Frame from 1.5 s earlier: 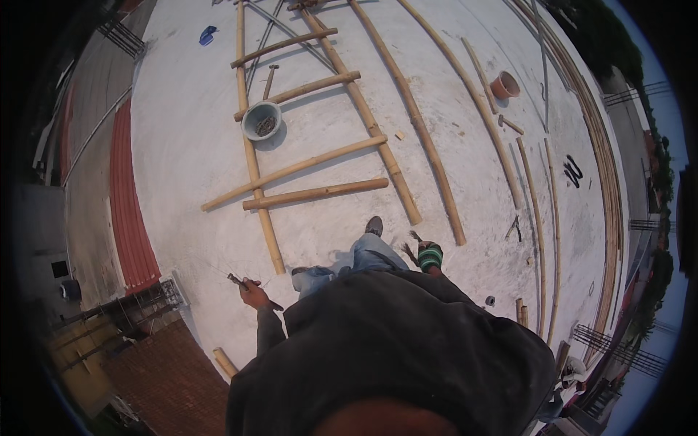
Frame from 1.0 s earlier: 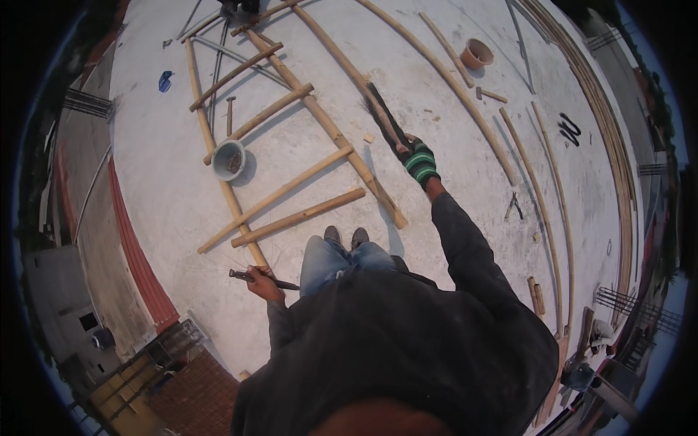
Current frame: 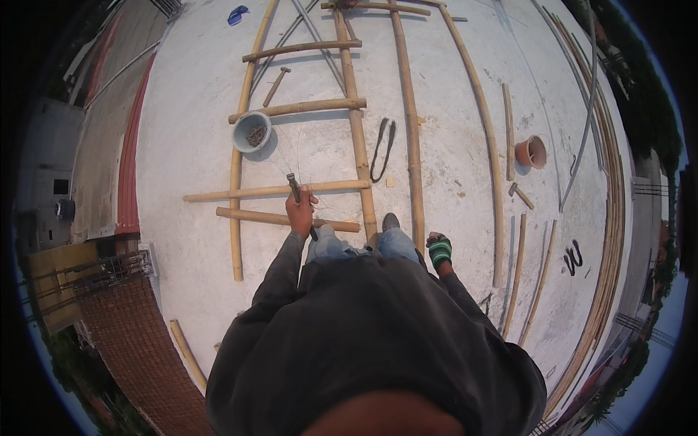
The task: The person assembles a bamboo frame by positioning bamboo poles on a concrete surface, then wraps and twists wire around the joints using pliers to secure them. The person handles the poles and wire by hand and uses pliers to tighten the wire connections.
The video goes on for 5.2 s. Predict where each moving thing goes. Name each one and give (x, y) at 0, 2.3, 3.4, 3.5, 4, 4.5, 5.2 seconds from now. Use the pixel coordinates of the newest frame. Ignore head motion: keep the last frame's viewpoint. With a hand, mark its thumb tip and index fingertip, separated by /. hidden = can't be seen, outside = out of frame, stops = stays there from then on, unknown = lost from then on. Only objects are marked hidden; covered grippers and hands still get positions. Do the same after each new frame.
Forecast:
metal pincer pliers: (299, 198) (222, 345) (147, 200) (152, 199) (198, 175) (221, 157) (225, 152)
short bamboo pole: (286, 219) (283, 230) (301, 302) stops
bunch of thin tie wire: (304, 174) hidden (179, 194) (182, 195) (234, 192) (270, 173) (264, 172)
left hand: (304, 186)/(311, 194) (229, 347)/(234, 356) (157, 210)/(160, 211) (159, 209)/(163, 211) (206, 189)/(209, 185) (219, 164)/(224, 160) (227, 163)/(235, 160)
right hand: (430, 234)/(429, 235) (270, 233)/(273, 220) (162, 201)/(167, 198) (167, 202)/(170, 200) (227, 191)/(226, 189) (270, 171)/(276, 175) (255, 175)/(259, 178)

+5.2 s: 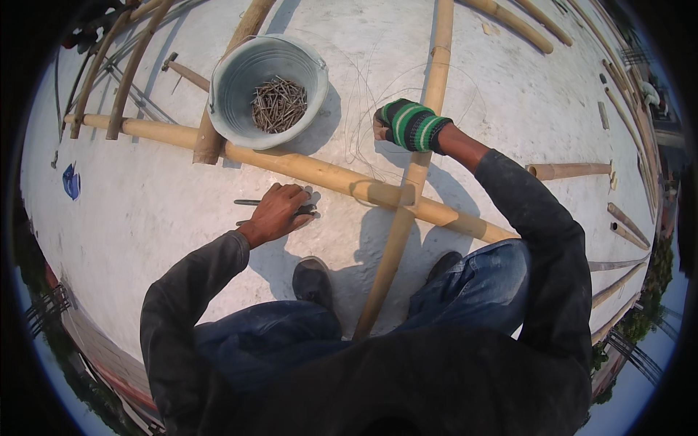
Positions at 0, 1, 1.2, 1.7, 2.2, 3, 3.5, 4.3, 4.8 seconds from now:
metal pincer pliers: (281, 210) (289, 232) (291, 237) stops
bunch of thin tie wire: (380, 109) (382, 116) (409, 126) (413, 94) (416, 55) (440, 51) (469, 81) (421, 42) (432, 83)
left hand: (307, 221)/(308, 197) (362, 148)/(359, 143) (399, 139)/(401, 145) (401, 83)/(409, 102) (362, 71)/(358, 109) (394, 78)/(395, 97) (402, 114)/(404, 107) (314, 55)/(321, 11) (319, 67)/(312, 54)
right hand: (378, 136)/(385, 131) (392, 125)/(389, 111) (414, 156)/(417, 118) (431, 78)/(425, 67) (476, 61)/(464, 47) (494, 74)/(485, 58) (548, 73)/(536, 63) (536, 102)/(524, 102) (518, 129)/(510, 130)

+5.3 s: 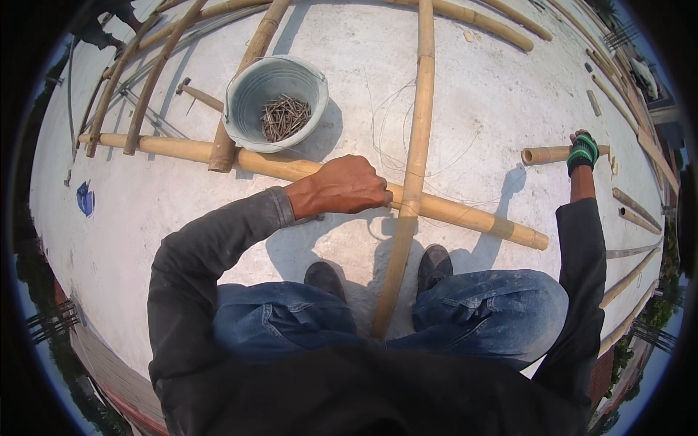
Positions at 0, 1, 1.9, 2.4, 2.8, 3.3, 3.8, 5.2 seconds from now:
bunch of thin tie wire: (447, 163) (363, 179) (358, 210) (346, 222) (343, 224) (352, 217) (351, 214) (332, 145)
left hand: (374, 193)/(373, 192) (358, 154)/(361, 168) (330, 137)/(349, 146) (319, 123)/(321, 150) (323, 132)/(321, 158) (318, 147)/(337, 158) (323, 137)/(329, 162) (253, 37)/(277, 74)
right hand: (575, 118)/(570, 118) (361, 193)/(370, 204) (368, 258)/(372, 260) (364, 164)/(378, 168) (382, 160)/(388, 156) (368, 223)/(368, 216) (362, 206)/(372, 199) (351, 223)/(334, 188)

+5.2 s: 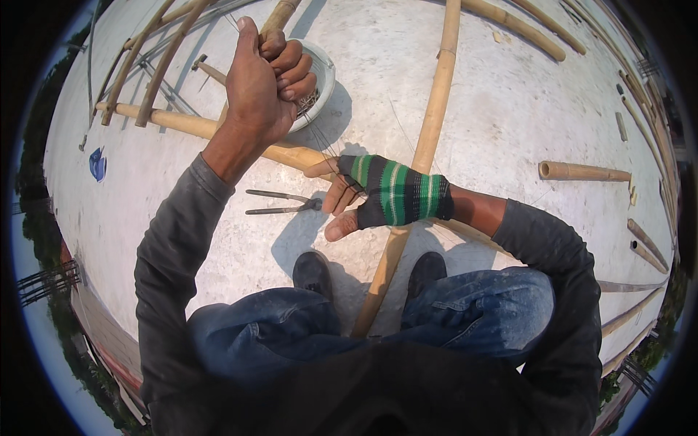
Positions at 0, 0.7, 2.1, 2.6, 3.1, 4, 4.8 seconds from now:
bunch of thin tie wire: (318, 140) (317, 119) (323, 120) (344, 96) (340, 81) (343, 93) (346, 75)
left hand: (244, 24)/(266, 62) (156, 27)/(171, 52) (286, 35)/(273, 52) (370, 90)/(365, 100) (363, 78)/(353, 85) (351, 135)/(336, 146) (353, 50)/(344, 93)
right hand: (330, 223)/(323, 182) (427, 39)/(409, 46) (370, 88)/(368, 82) (373, 76)/(372, 74) (370, 79)/(366, 76) (397, 54)/(399, 45) (379, 84)/(382, 76)

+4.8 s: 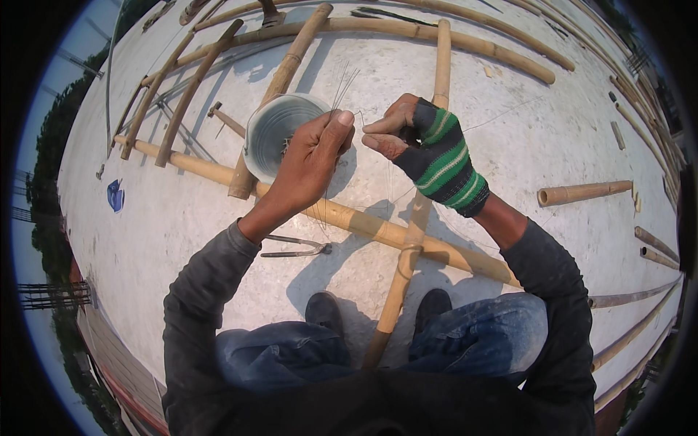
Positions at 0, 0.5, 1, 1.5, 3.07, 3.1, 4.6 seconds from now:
bunch of thin tie wire: (344, 136) (336, 151) (305, 160) (228, 160) (404, 154) (408, 156) (432, 272)
left hand: (348, 114)/(343, 151) (334, 107)/(327, 147) (185, 50)/(200, 88) (90, 149)/(114, 151) (131, 102)/(150, 105) (143, 96)/(162, 101) (440, 201)/(448, 221)
right hand: (371, 142)/(374, 134) (373, 127)/(388, 124) (397, 169)/(392, 121) (332, 178)/(324, 176) (506, 209)/(494, 223) (514, 209)/(501, 221) (467, 264)/(464, 263)

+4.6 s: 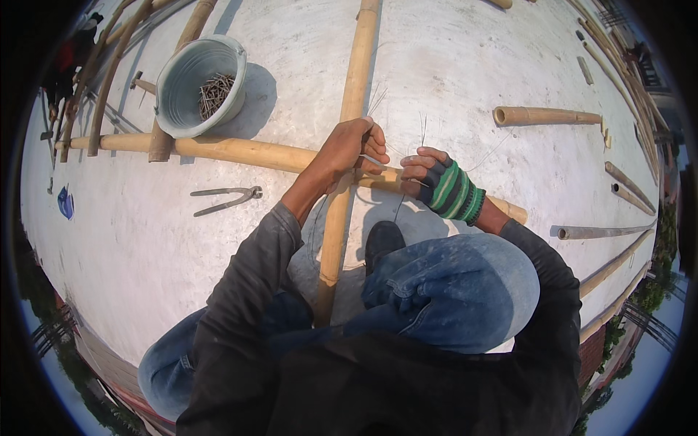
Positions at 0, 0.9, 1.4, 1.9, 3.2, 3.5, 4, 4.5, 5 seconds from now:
bunch of thin tie wire: (371, 202) (370, 202) (378, 191) (392, 147) (414, 127) (393, 127) (390, 128) (386, 127) (325, 204)
bamboo ladder frame: (353, 109) (353, 109) (353, 109) (353, 109) (353, 109) (353, 109) (346, 138) (354, 139) (358, 145)
left hand: (368, 118)/(380, 140) (392, 147)/(383, 167) (401, 137)/(399, 172) (396, 161)/(383, 164) (345, 228)/(323, 220) (318, 203)/(319, 201) (363, 221)/(356, 233) (359, 226)/(349, 233) (360, 229)/(348, 235)
right hand: (413, 189)/(409, 189) (373, 229)/(361, 232) (371, 222)/(358, 219) (413, 146)/(413, 134) (461, 124)/(456, 123) (422, 118)/(417, 121) (429, 118)/(426, 122) (417, 110)/(414, 114) (364, 157)/(364, 157)

